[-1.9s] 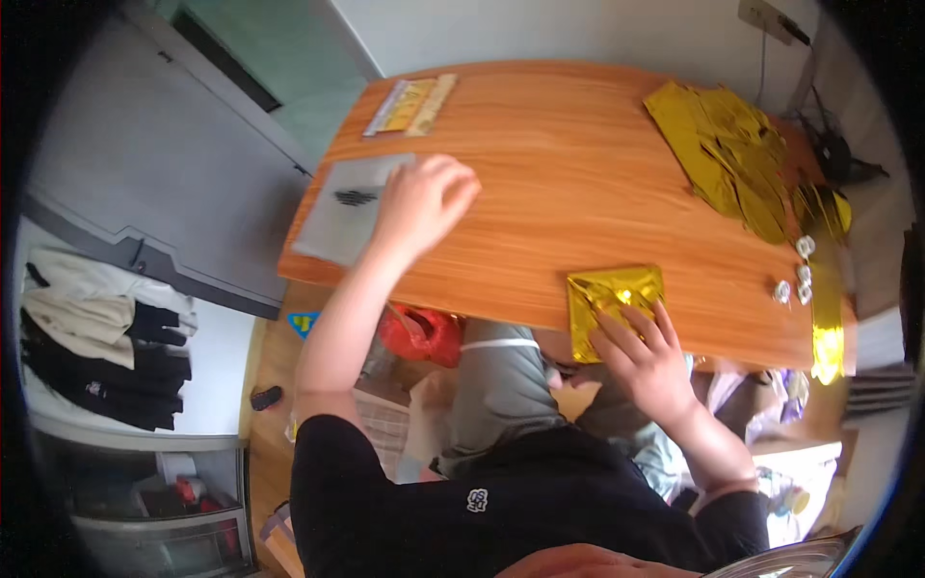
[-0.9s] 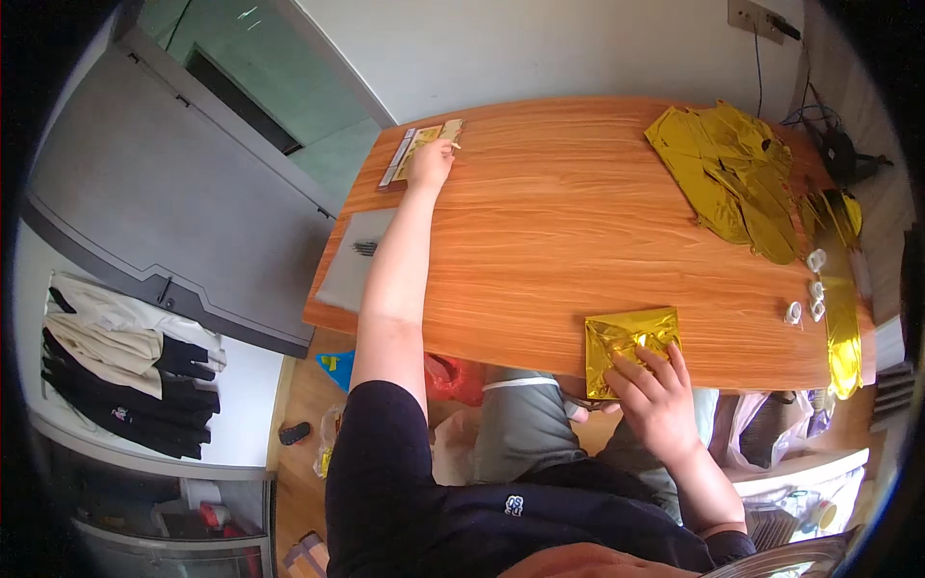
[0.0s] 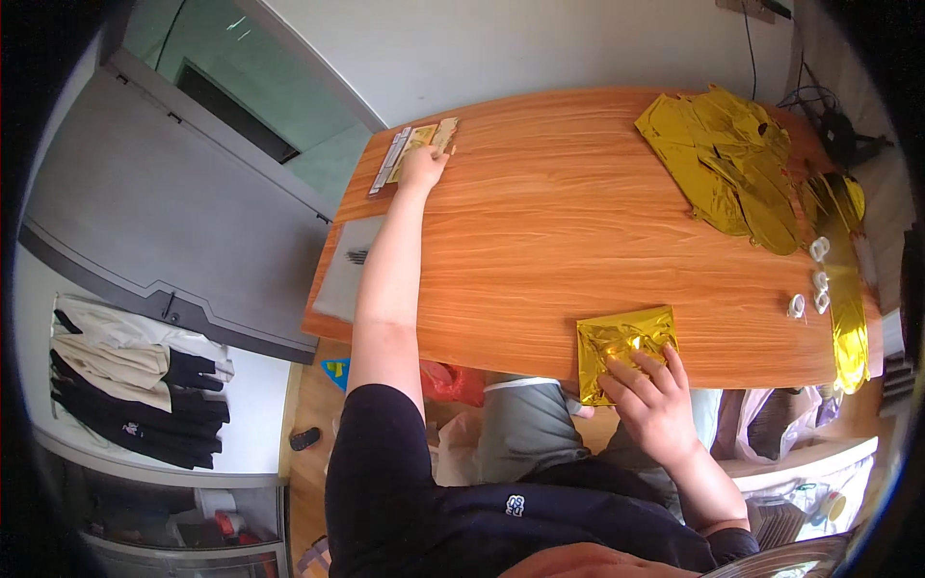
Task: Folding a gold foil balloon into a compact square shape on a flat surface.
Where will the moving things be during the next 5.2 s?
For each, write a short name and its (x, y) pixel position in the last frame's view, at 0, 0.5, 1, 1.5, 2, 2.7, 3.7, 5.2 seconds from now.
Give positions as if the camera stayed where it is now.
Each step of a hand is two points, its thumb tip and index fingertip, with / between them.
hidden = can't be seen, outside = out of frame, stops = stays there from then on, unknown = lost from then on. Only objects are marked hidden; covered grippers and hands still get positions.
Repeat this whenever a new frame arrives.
folded gold foil balloon: (624, 353) (624, 352) (624, 351) (623, 352) (624, 351) (626, 348) (633, 293) (641, 288)
grey cardboard backing card: (415, 155) (409, 157) (407, 156) (407, 157) (404, 156) (503, 262) (602, 331) (616, 335)
left hand: (446, 155)/(438, 153) (442, 156)/(437, 151) (433, 156)/(437, 148) (439, 155)/(433, 155) (418, 143)/(418, 145) (438, 231)/(448, 224) (556, 319)/(576, 310) (541, 328)/(537, 307)
right hand: (623, 406)/(606, 381) (618, 409)/(606, 381) (615, 409)/(605, 380) (617, 403)/(605, 380) (619, 400)/(605, 379) (629, 400)/(614, 377) (671, 296)/(657, 271) (677, 295)/(663, 277)

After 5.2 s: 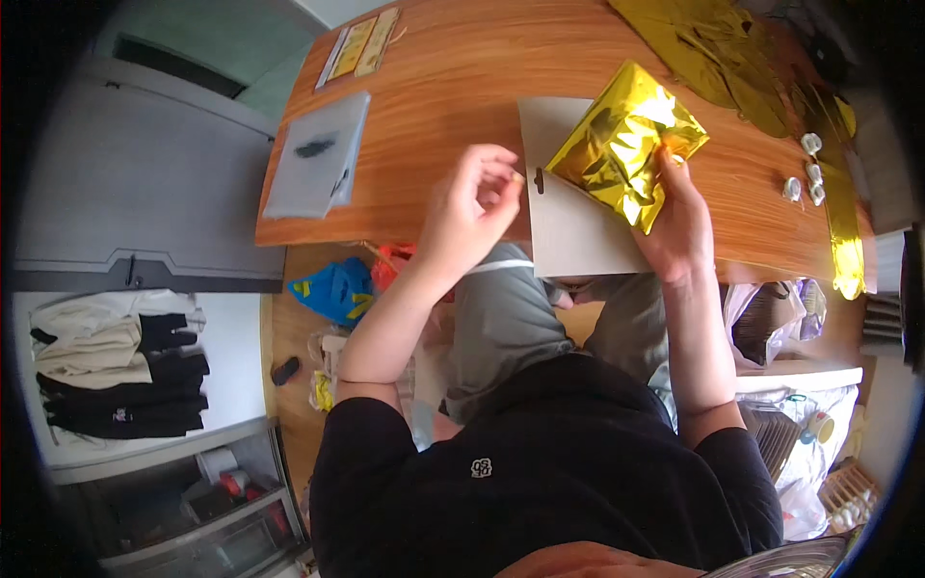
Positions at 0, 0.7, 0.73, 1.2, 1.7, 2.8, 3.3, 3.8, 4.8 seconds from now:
folded gold foil balloon: (627, 144) (835, 260) (845, 270) (860, 297) (844, 339) (614, 181) (600, 197) (608, 170) (607, 169)
small white ribbon roll: (792, 188) (792, 188) (792, 188) (792, 188) (756, 170) hidden hidden hidden hidden
left hand: (516, 184)/(510, 161) (406, 266)/(403, 253) (411, 276)/(407, 264) (710, 252)/(739, 238) (758, 169)/(761, 165) (597, 238)/(589, 154) (595, 242)/(592, 159) (569, 211)/(568, 113) (582, 211)/(586, 120)
right hand: (669, 154)/(650, 136) (853, 273)/(843, 228) (858, 287)/(851, 241) (860, 332)/(864, 299) (846, 373)/(850, 345) (646, 176)/(618, 150) (599, 210)/(613, 144) (599, 211)/(611, 120) (605, 204)/(622, 124)

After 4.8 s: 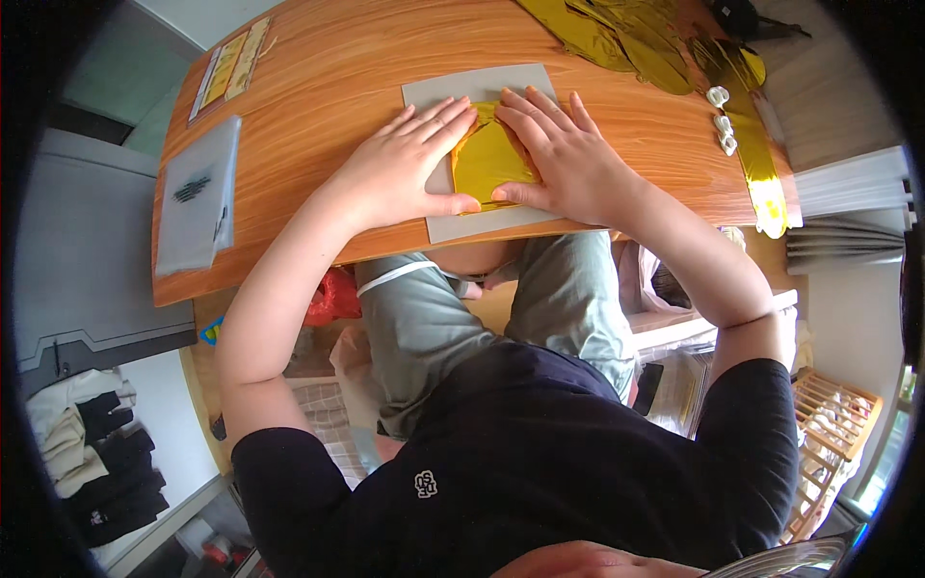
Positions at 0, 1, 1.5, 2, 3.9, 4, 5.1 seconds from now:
folded gold foil balloon: (494, 156) (497, 161) (499, 152) (502, 142) (520, 158) (520, 157) (513, 159)
left hand: (473, 206)/(466, 108) (465, 219)/(467, 112) (474, 206)/(452, 96) (540, 188)/(539, 106) (532, 182)/(538, 135) stops
right hand: (497, 193)/(507, 105) (479, 180)/(485, 114) (492, 203)/(484, 118) (517, 194)/(498, 100) (549, 95)/(549, 94) (553, 86)/(551, 83) (564, 194)/(537, 112)

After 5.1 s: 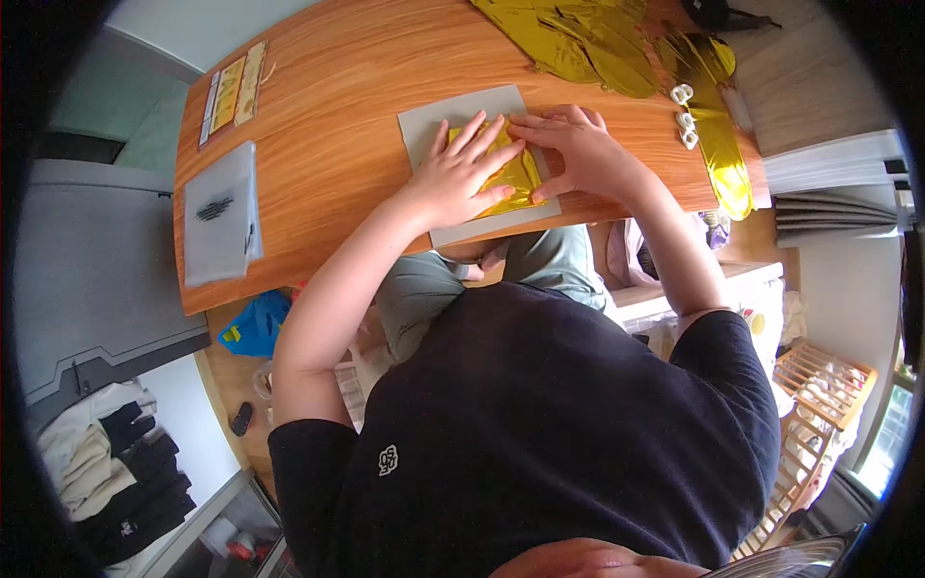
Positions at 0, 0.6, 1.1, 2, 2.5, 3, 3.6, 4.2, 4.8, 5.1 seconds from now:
clear plastic bag: (218, 214) (218, 214) (218, 214) (218, 214) (218, 214) (218, 214) (218, 214) (170, 179) (338, 188) (335, 189)
left hand: (507, 191)/(518, 147) (494, 220)/(524, 180) (491, 223)/(520, 179) (477, 221)/(455, 138) (453, 207)/(454, 140) (452, 251)/(461, 226) (237, 229)/(223, 217) (178, 226)/(175, 225) (382, 243)/(370, 201) (390, 232)/(383, 186)
right hand: (538, 196)/(512, 128) (546, 202)/(514, 124) (548, 197)/(512, 112) (463, 187)/(481, 122) stops

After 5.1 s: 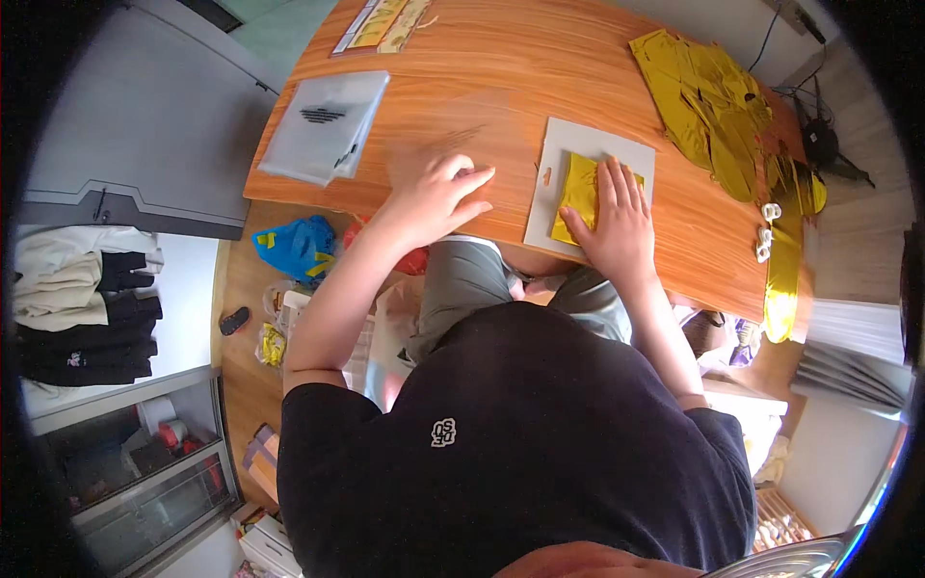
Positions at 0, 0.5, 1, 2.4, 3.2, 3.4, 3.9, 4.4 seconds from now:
folded gold foil balloon: (592, 198) (601, 198) hidden (604, 207) (578, 199) (576, 197) (550, 193) (546, 193)
grey cardboard backing card: (588, 189) (588, 189) hidden (607, 198) (592, 193) (586, 190) (548, 180) (545, 183)
clear plastic bag: (451, 152) (465, 194) (481, 184) (499, 171) (504, 164) (501, 168) (507, 173) (506, 175)
left hand: (483, 213)/(495, 171) (526, 224)/(533, 179) (531, 194)/(534, 152) (559, 167)/(550, 127) (558, 166)/(553, 117) (535, 176)/(543, 127) (542, 190)/(544, 136) (546, 194)/(546, 134)

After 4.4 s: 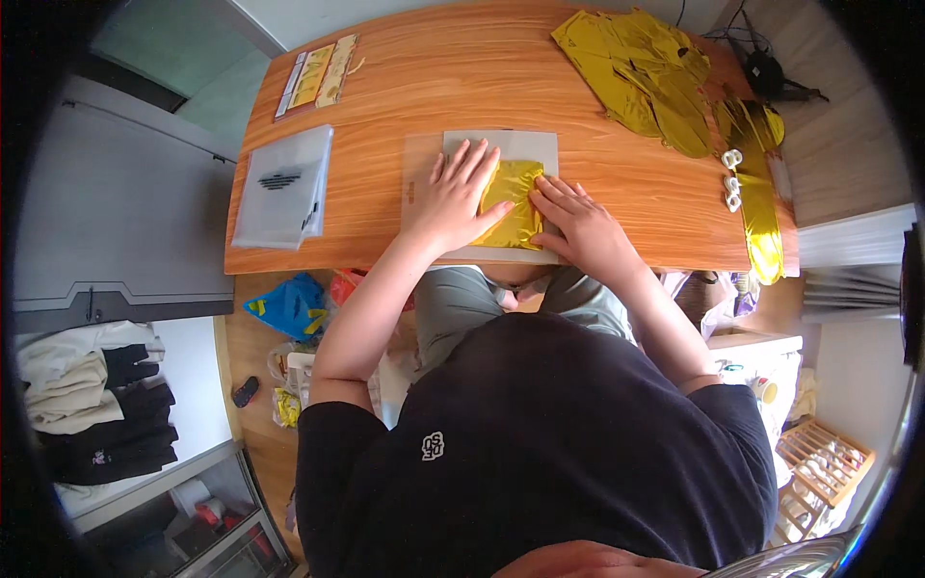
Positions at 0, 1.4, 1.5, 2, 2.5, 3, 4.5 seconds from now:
folded gold foil balloon: (506, 204) (466, 200) (466, 201) (472, 201) (475, 195) (480, 200) (511, 185)
grey cardboard backing card: (500, 197) (461, 200) (461, 200) (470, 200) (478, 195) (484, 201) (505, 192)
clear plastic bag: (465, 197) (466, 199) (465, 199) (473, 199) (483, 194) (488, 203) (506, 195)
left hand: (507, 205)/(493, 147) (513, 210)/(502, 156) (512, 210)/(502, 156) (521, 215)/(508, 153) (522, 217)/(512, 154) (506, 251)/(529, 178) (505, 195)/(492, 147)
right hand: (540, 238)/(538, 192) (524, 223)/(507, 191) (522, 222)/(509, 188) (515, 235)/(508, 179) (517, 228)/(515, 174) (746, 185)/(752, 183) (763, 189)/(765, 190)

